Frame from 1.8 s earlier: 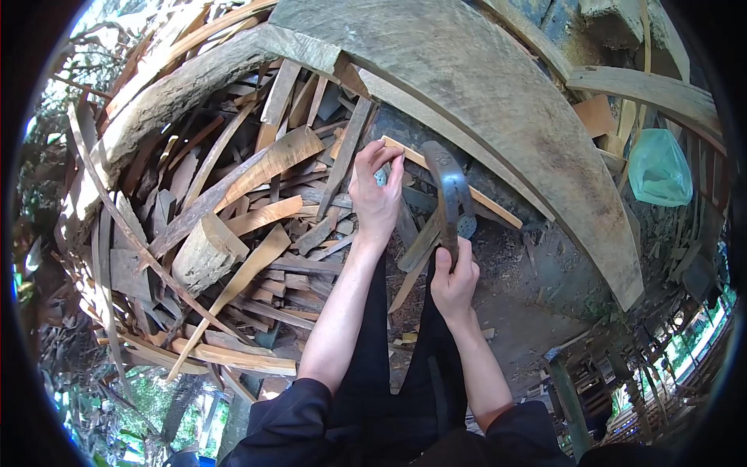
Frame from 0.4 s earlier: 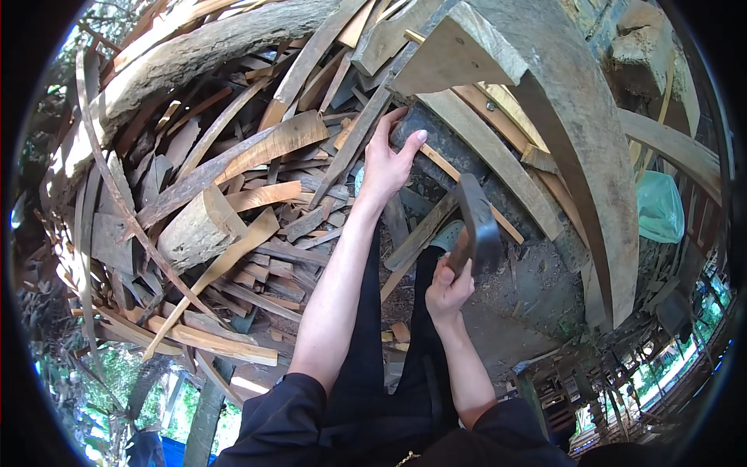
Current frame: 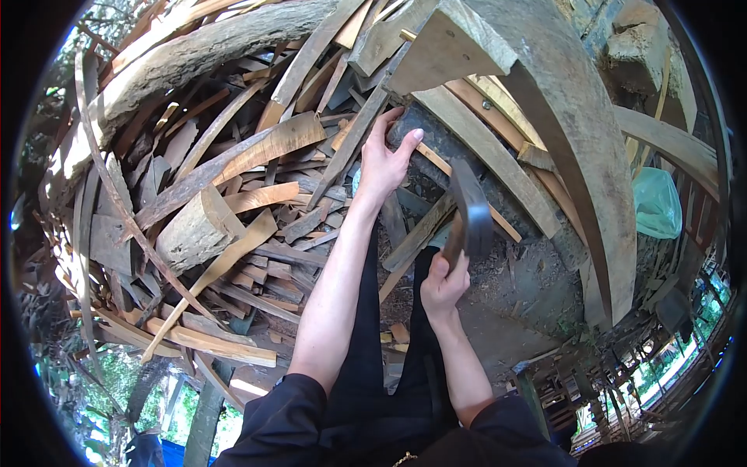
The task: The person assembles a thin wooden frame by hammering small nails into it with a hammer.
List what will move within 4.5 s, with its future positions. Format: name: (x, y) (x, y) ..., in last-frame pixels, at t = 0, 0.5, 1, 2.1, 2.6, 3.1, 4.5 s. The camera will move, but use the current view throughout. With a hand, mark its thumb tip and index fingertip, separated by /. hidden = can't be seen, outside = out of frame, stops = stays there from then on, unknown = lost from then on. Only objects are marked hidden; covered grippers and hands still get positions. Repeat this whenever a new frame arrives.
claw hammer with wooden handle: (460, 228) (476, 249) (473, 244) (468, 223) (469, 220) (482, 229) (480, 223)
right hand: (440, 257)/(445, 245) (445, 275)/(448, 257) (447, 263)/(451, 248) (447, 253)/(452, 248) (450, 254)/(455, 254) (455, 261)/(461, 260) (461, 257)/(467, 258)

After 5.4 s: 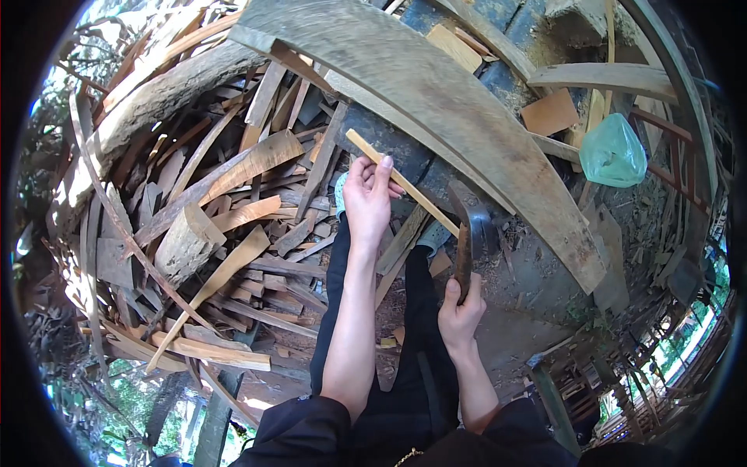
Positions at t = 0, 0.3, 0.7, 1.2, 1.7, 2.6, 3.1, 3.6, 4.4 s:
claw hammer with wooden handle: (465, 245) (471, 245) (462, 251) (469, 437) hidden hidden hidden hidden hidden
thin light wooden strip: (405, 183) (406, 181) (368, 208) (105, 284) hidden hidden outside outside outside
left hand: (387, 156)/(388, 158) (387, 157)/(387, 155) (346, 172)/(343, 161) (34, 195)/(66, 184) unknown
right hand: (450, 278)/(456, 277) (457, 274)/(462, 275) (452, 288)/(462, 281) outside/(461, 448) unknown

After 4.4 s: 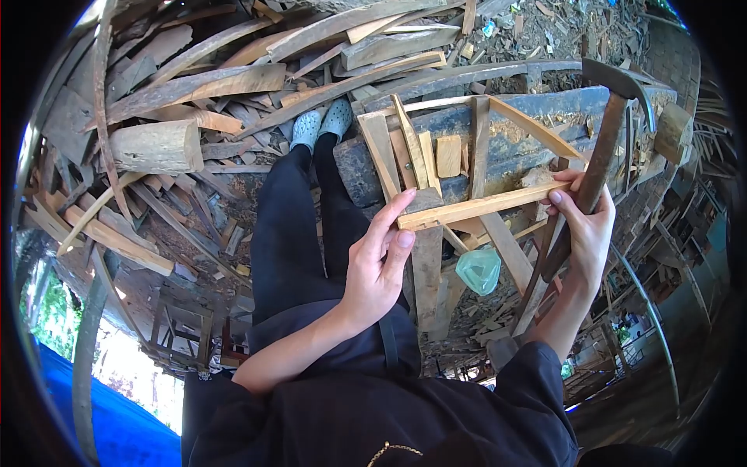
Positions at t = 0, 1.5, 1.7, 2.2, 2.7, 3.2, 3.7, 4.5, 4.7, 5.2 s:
claw hammer with wooden handle: (599, 163) (637, 243) (566, 212) (551, 190) (542, 204) stops
thin light wooden strip: (488, 204) (504, 208) (506, 208) (505, 204) (501, 202) (482, 208) (480, 209) (482, 207) (481, 207) (502, 201)
right hand: (555, 190)/(571, 187) (578, 267)/(577, 253) (503, 248)/(519, 241) (486, 212)/(503, 220) (486, 211)/(502, 217) (488, 211)/(499, 217) (489, 212)/(498, 217) (489, 211)/(499, 216) (486, 212)/(497, 219) (483, 210)/(495, 221)

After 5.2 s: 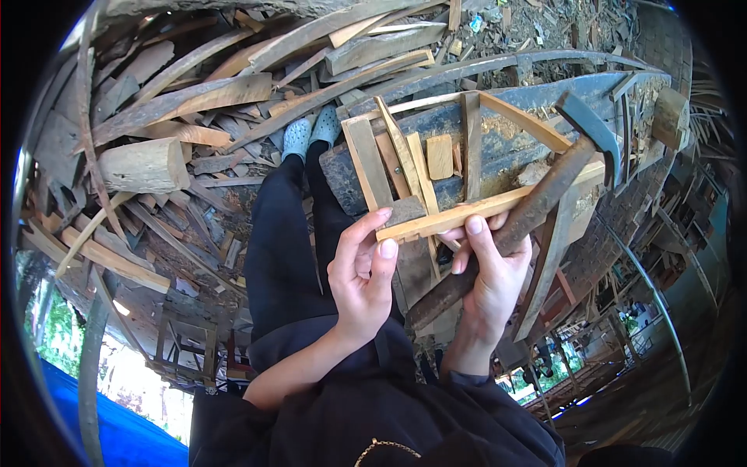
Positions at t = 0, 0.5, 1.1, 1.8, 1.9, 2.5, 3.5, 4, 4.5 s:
claw hammer with wooden handle: (537, 203) (524, 223) (523, 231) (524, 235) (528, 231) (468, 296) (485, 281) (498, 221) (502, 213)
thin light wooden strip: (494, 204) (505, 209) (510, 213) (511, 222) (513, 220) (521, 216) (529, 225) (519, 222) (522, 220)
left hand: (392, 242)/(381, 209) (389, 240)/(384, 212) (387, 239)/(381, 208) (390, 247)/(391, 216) (394, 242)/(393, 213) (387, 243)/(391, 214) (385, 249)/(384, 221) (385, 258)/(387, 217) (384, 256)/(388, 217)
right hand: (472, 215)/(487, 227) (476, 217)/(488, 222) (480, 224)/(492, 227) (478, 226)/(485, 232) (482, 229)/(485, 234) (454, 327)/(476, 315) (455, 313)/(464, 307) (441, 232)/(456, 228) (447, 224)/(454, 226)

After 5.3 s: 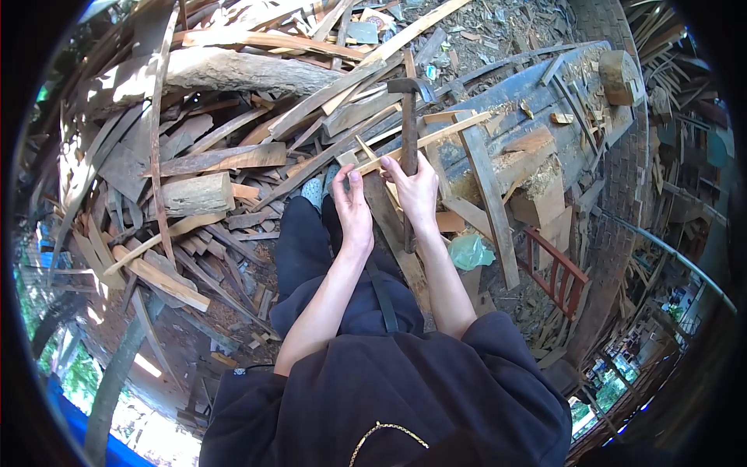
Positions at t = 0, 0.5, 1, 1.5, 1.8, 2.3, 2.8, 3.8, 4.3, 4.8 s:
left hand: (351, 174)/(354, 164) (351, 172)/(352, 162) (352, 174)/(349, 159) (351, 182)/(372, 172) (339, 174)/(376, 166) (347, 166)/(379, 174) (346, 162)/(379, 176) (382, 164)/(373, 179) (383, 163)/(377, 176) (339, 174)/(383, 176)
right hand: (384, 158)/(393, 163) (388, 161)/(397, 168) (385, 161)/(395, 167) (386, 160)/(395, 167) (383, 161)/(395, 169) (385, 158)/(398, 166) (383, 159)/(397, 165) (396, 151)/(409, 161) unknown

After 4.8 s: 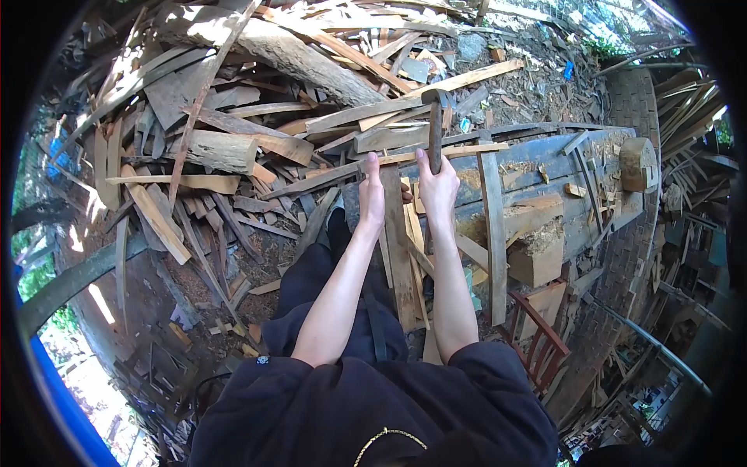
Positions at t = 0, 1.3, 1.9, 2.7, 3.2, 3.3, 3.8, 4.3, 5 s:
thin light wooden strip: (444, 152) (445, 150) (434, 159) (428, 154) (429, 153) (429, 154) (429, 155) (429, 156) (446, 153)
left hand: (365, 156)/(402, 176) (373, 157)/(402, 175) (381, 177)/(370, 182) (387, 172)/(385, 154) (387, 171)/(387, 152) (387, 172)/(387, 152) (388, 173)/(387, 153) (387, 159)/(392, 150) (377, 160)/(386, 156)

